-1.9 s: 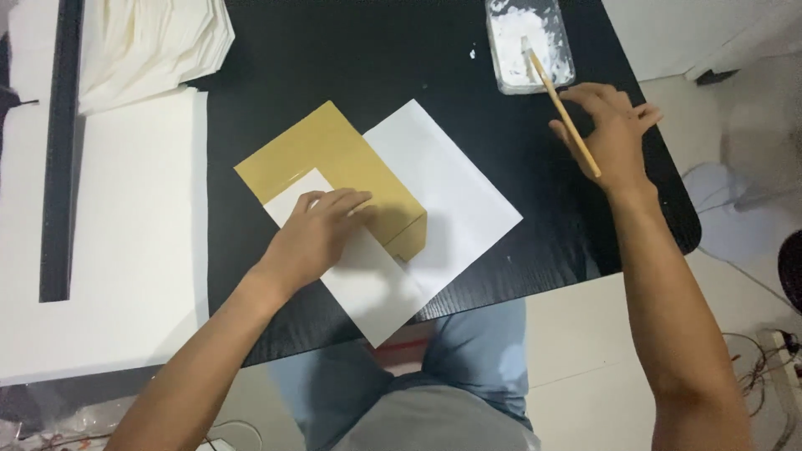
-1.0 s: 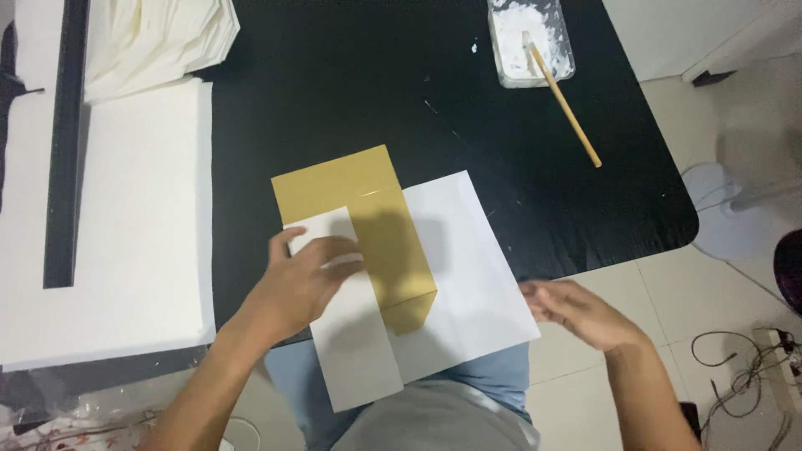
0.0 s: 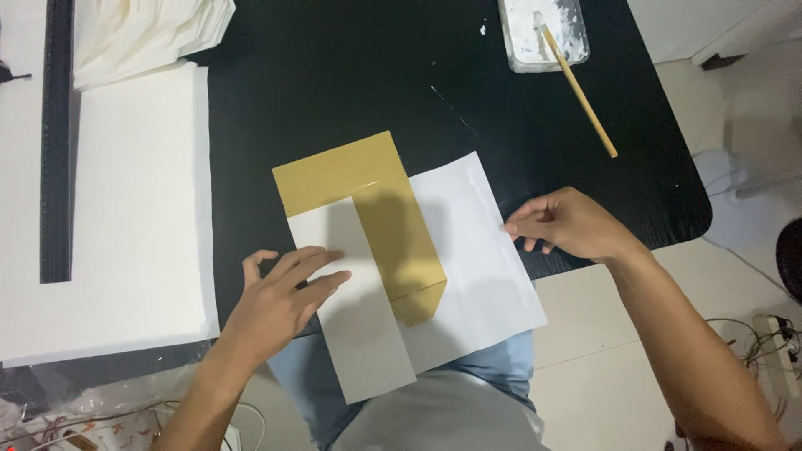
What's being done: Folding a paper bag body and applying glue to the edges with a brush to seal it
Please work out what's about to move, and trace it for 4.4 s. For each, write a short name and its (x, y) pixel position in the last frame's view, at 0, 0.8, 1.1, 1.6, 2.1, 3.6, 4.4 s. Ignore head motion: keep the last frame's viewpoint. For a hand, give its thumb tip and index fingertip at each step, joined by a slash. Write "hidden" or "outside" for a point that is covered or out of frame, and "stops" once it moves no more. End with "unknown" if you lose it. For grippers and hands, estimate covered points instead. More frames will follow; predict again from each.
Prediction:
white paper bag sheet: (416, 276) (429, 235) (434, 207) (421, 190) (427, 190) (422, 190) (389, 208)
mustard cardboard template: (361, 228) (366, 200) (378, 172) (347, 145) (329, 132) (327, 129) (320, 118)
left hand: (331, 291)/(345, 281) (351, 268)/(367, 252) (392, 246)/(401, 211) (413, 236)/(407, 197) (412, 237)/(407, 197) (395, 239)/(392, 201) (420, 314)/(435, 264)
right hand: (511, 228)/(504, 225) (511, 166)/(508, 162) (476, 129)/(473, 128) (443, 180)/(436, 174) (435, 191)/(433, 187) (400, 148)/(385, 122) (399, 170)/(387, 141)

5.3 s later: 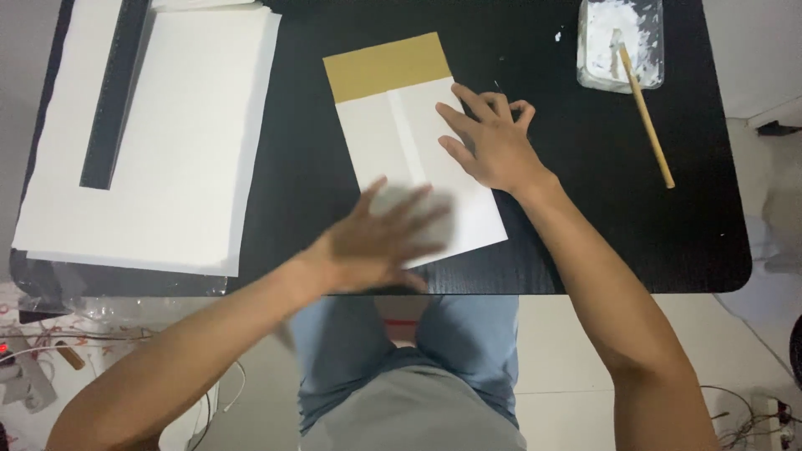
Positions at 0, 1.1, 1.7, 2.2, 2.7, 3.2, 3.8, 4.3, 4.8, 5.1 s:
white paper bag sheet: (419, 173) (420, 151) (425, 153) (425, 147) (435, 145) (436, 145) stops
mustard cardboard template: (387, 68) (382, 54) (386, 45) (385, 45) (345, 68) (336, 94) (326, 124) stops
left hand: (423, 300)/(460, 250) (419, 209)/(420, 192) (373, 91)/(389, 83) (387, 100)/(382, 74) (390, 117)/(362, 105) (440, 163)/(442, 144) (446, 173)/(441, 143) (447, 166)/(444, 148) (450, 159)/(441, 154) (446, 152)/(445, 153)
right hand: (443, 142)/(440, 108) (445, 118)/(437, 93) (447, 118)/(436, 93) (448, 119)/(443, 98) (463, 148)/(440, 159) (464, 177)/(461, 162) (463, 165)/(462, 152) (460, 165)/(455, 156) (463, 160)/(458, 153) (726, 115)/(712, 81)

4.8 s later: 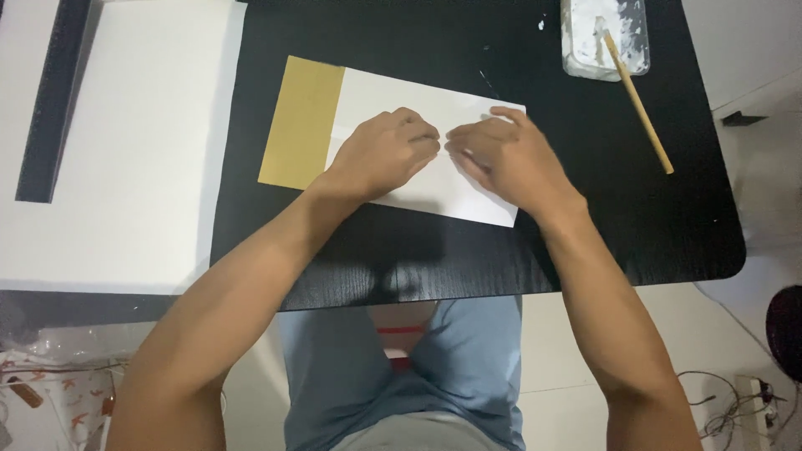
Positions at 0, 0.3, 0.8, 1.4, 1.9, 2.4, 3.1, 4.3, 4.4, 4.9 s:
wooden-handled glue brush: (633, 94) (633, 94) (664, 75) (602, 211) (563, 223) (558, 220) (617, 224) (652, 209) stops
left hand: (440, 155)/(429, 150) (436, 147)/(434, 149) (426, 151)/(430, 149) (420, 150)/(425, 150) (422, 150)/(427, 148) (421, 149)/(428, 147) (421, 148)/(428, 147) (407, 154)/(443, 156) (409, 151)/(453, 155) (392, 151)/(410, 163)
right hand: (455, 155)/(450, 148) (729, 94)/(714, 58) (662, 81)/(650, 69) (616, 217)/(600, 217) (568, 230)/(555, 225) (561, 231)/(553, 221) (618, 230)/(604, 223) (663, 215)/(646, 208) stops

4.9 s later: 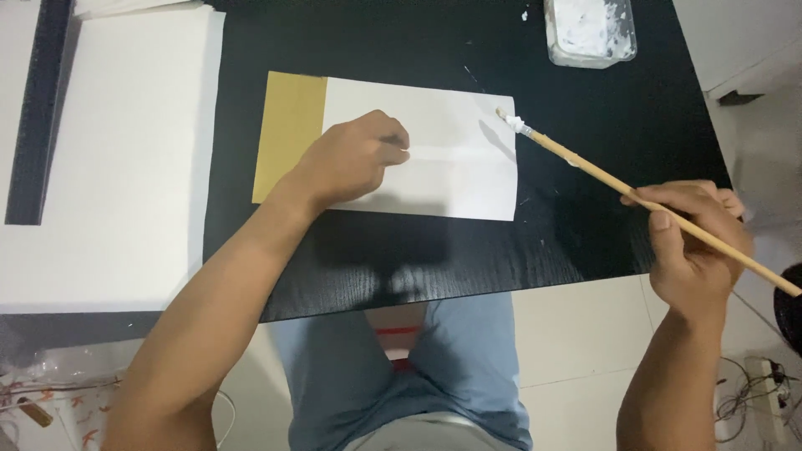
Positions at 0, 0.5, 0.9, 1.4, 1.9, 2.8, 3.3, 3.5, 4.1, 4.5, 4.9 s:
white paper bag sheet: (419, 149) (417, 149) (420, 149) (420, 148) (420, 148) (424, 146) (414, 148) (405, 151) (390, 140) stops
mustard cardboard template: (291, 138) (288, 134) (292, 134) (292, 133) (291, 134) (295, 140) (290, 132) (284, 119) (293, 67) stops
wooden-handled glue brush: (642, 199) (685, 111) (644, 52) (643, 54) (644, 58) (650, 57) (652, 62) (650, 62) (632, 60) (624, 68) (645, 57)
left hand: (378, 153)/(398, 164) (366, 124)/(387, 133) (367, 144)/(384, 157) (350, 146)/(392, 144) (354, 133)/(402, 136) (390, 152)/(436, 143) (397, 160)/(444, 158) (400, 159)/(430, 166) (374, 156)/(418, 163) (405, 151)/(420, 144) (429, 182)/(427, 150)
right hand: (650, 205)/(633, 198) (697, 124)/(684, 116) (645, 65)/(635, 49) (649, 66)/(633, 54) (648, 71)/(636, 57) (653, 69)/(644, 56) (650, 70)/(645, 59) (651, 72)/(642, 60) (633, 88)/(644, 45) (617, 91)/(628, 55) (649, 76)/(640, 60)

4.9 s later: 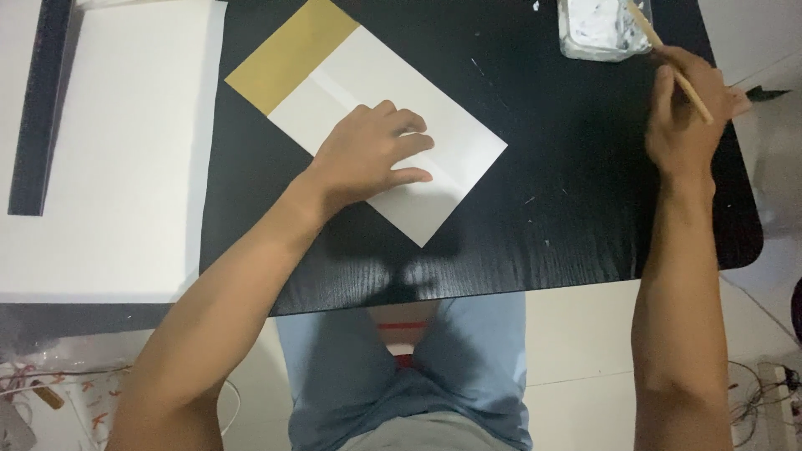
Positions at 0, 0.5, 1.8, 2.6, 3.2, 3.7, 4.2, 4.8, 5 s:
white paper bag sheet: (388, 132) (400, 156) (387, 157) (389, 158) (387, 158) (386, 159) (388, 160) (390, 169) (393, 172)
mustard cardboard template: (293, 53) (303, 77) (255, 156) (257, 157) (255, 158) (253, 157) (254, 157) stops
wooden-handled glue brush: (662, 49) (680, 48) (706, 47) (715, 99) (670, 150) (652, 152) (639, 160) stops
left hand: (430, 178)/(429, 145) (442, 200)/(456, 157) (452, 171)/(452, 150) (440, 173)/(447, 145) (453, 163)/(450, 156) (431, 177)/(446, 132) (446, 155)/(449, 120) (433, 107)/(420, 102) (434, 103)/(413, 109)
right hand: (665, 69)/(657, 51) (683, 65)/(671, 49) (706, 60)/(694, 40) (732, 125)/(730, 101) (684, 189)/(683, 167) (662, 192)/(659, 169) (651, 196)/(647, 174) stops

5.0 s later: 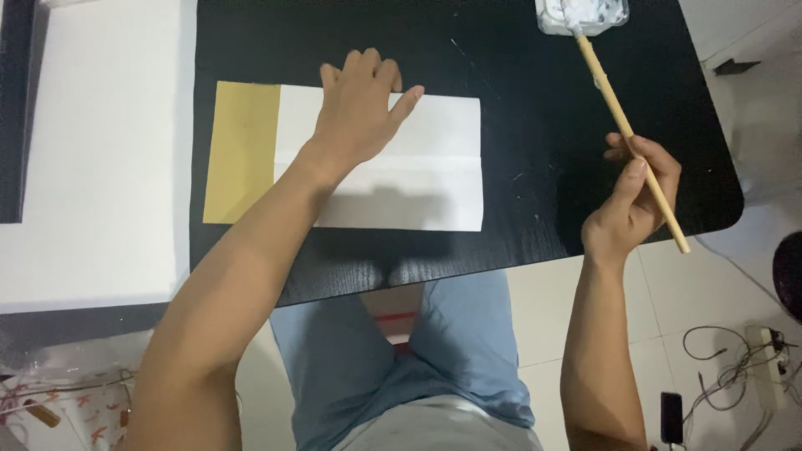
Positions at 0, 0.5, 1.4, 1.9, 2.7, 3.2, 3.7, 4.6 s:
white paper bag sheet: (380, 159) (382, 167) (378, 159) (375, 162) (379, 140) (371, 139) (366, 134) (365, 133)
mustard cardboard template: (243, 153) (246, 152) (237, 149) (245, 135) (297, 55) (292, 55) (284, 57) (277, 57)
wooden-handled glue brush: (624, 128) (627, 126) (650, 73) (615, 50) (613, 64) stops
left hand: (416, 86)/(396, 94) (423, 93)/(394, 76) (423, 97)/(386, 67) (403, 134)/(379, 89) (415, 123)/(425, 91) (408, 117)/(422, 93) (404, 113)/(417, 90) (402, 110)/(413, 91)
right hand: (639, 161)/(634, 144) (640, 163)/(636, 143) (658, 111)/(645, 80) (607, 98)/(640, 36) (450, 212)/(457, 204) (437, 204)/(442, 211) (428, 202)/(438, 199) (423, 212)/(421, 214)

